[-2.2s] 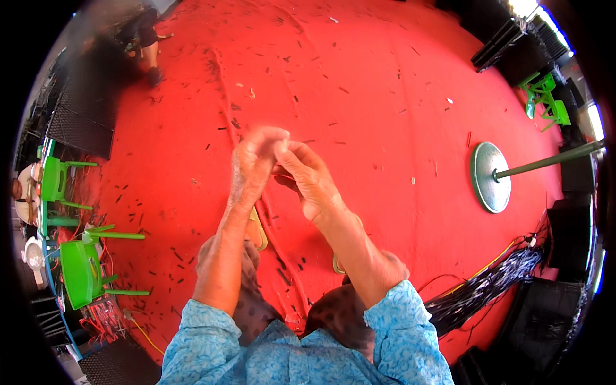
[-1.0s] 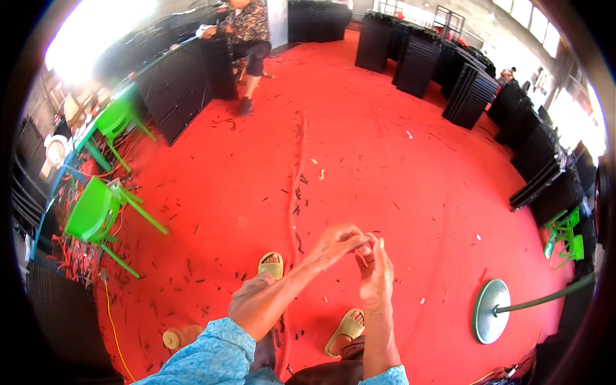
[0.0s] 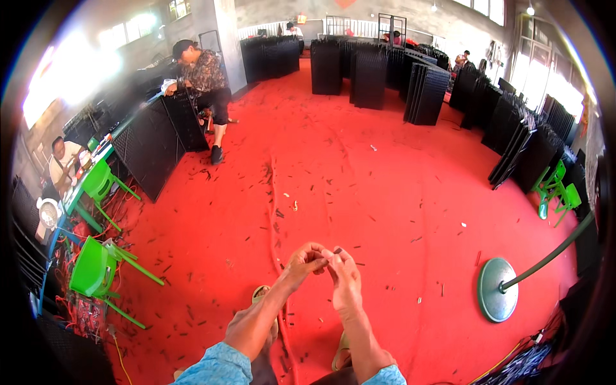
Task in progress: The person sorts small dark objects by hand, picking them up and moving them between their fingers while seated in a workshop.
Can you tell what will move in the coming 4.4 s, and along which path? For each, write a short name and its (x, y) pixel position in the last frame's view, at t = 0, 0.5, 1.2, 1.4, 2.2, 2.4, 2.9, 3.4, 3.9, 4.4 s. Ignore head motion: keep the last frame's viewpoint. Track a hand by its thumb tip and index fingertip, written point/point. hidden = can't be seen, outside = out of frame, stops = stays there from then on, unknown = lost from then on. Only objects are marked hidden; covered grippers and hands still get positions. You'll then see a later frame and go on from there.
left hand: (328, 254)/(329, 250) (308, 265)/(308, 261) (327, 256)/(327, 255) (328, 260)/(326, 260) (332, 263)/(330, 263) (328, 264)/(328, 258) (332, 265)/(328, 257) (333, 261)/(336, 252) (335, 268)/(339, 253) (326, 255)/(327, 246)
right hand: (339, 256)/(338, 247) (325, 259)/(329, 247) (357, 253)/(346, 249) (359, 252)/(347, 249) (350, 257)/(345, 253) stops

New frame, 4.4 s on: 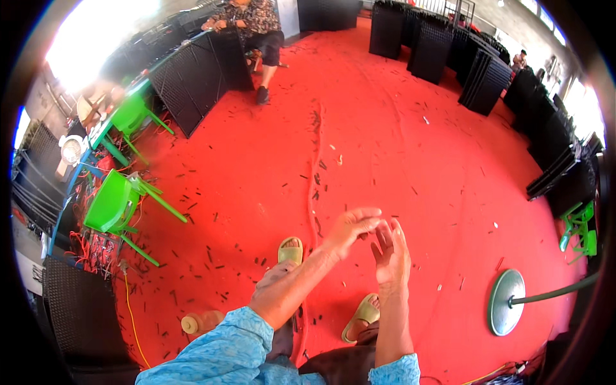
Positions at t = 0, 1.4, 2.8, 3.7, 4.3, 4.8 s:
small dark plastic strip: hidden (381, 223) (395, 220) (398, 226) (396, 225) (392, 226)
left hand: (378, 221)/(380, 211) (382, 222)/(377, 219) (383, 214)/(381, 237) (389, 222)/(399, 224) (389, 224)/(398, 223) (385, 221)/(395, 228)

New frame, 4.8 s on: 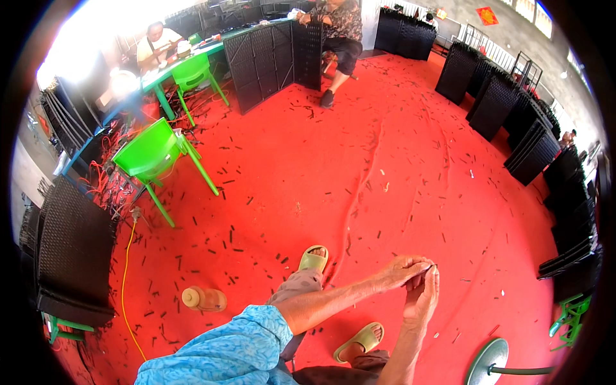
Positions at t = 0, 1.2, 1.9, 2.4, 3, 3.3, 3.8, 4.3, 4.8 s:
small dark plastic strip: (431, 267) (432, 266) (433, 270) (427, 272) (426, 271) (428, 273) (449, 275) (430, 299) hidden
left hand: (427, 261)/(432, 269) (430, 256)/(427, 266) (428, 262)/(428, 270) (424, 257)/(420, 266) (420, 251)/(417, 259) (425, 261)/(422, 267) (436, 281)/(429, 285) (280, 351)/(289, 326) (266, 336)/(267, 303)
right hand: (437, 266)/(426, 262) (442, 265)/(434, 261) (441, 267)/(434, 264) (440, 269)/(432, 266) (441, 269)/(435, 265) (442, 271)/(437, 266) (449, 270)/(447, 265) (439, 289)/(440, 279) (421, 359)/(420, 352)

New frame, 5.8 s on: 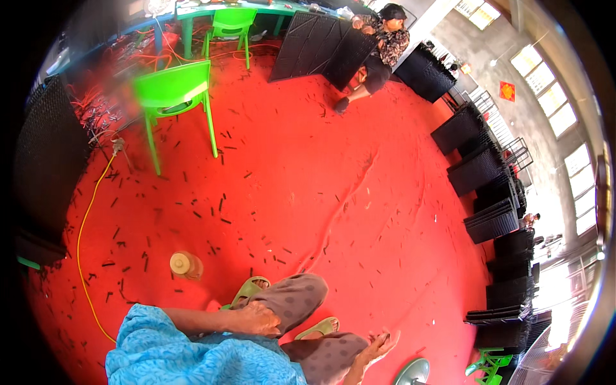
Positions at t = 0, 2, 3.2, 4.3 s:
right hand: (387, 333)/(391, 328) (340, 328)/(341, 322) (345, 327)/(344, 324) (346, 331)/(348, 327)

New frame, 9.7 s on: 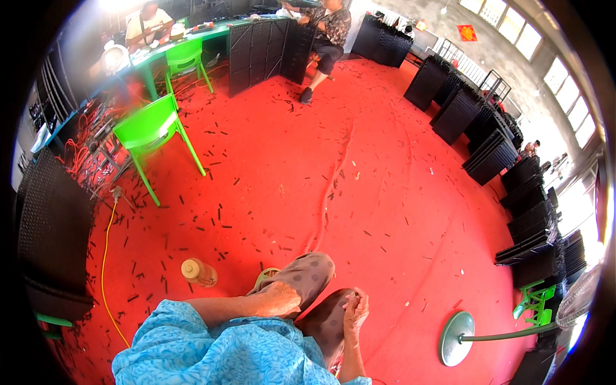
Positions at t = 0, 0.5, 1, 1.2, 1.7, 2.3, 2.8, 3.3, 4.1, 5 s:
small dark plastic strip: hidden hidden hidden hidden hidden (310, 322) (302, 331) (336, 316) (378, 293) (383, 302)
left hand: (298, 310)/(286, 302) (298, 310)/(286, 302) (310, 332)/(306, 322) (307, 331)/(305, 323) (298, 316)/(290, 318) (310, 318)/(311, 317) (308, 318)/(306, 322) (311, 323)/(305, 329) (319, 278)/(323, 260) (322, 276)/(325, 262)
right hand: (353, 293)/(354, 290) (346, 294)/(348, 297) (321, 315)/(312, 306) (311, 318)/(300, 309) (299, 324)/(293, 322) (314, 323)/(307, 327) (310, 331)/(301, 329) (296, 333)/(295, 333) (376, 295)/(376, 297) (383, 303)/(383, 302)

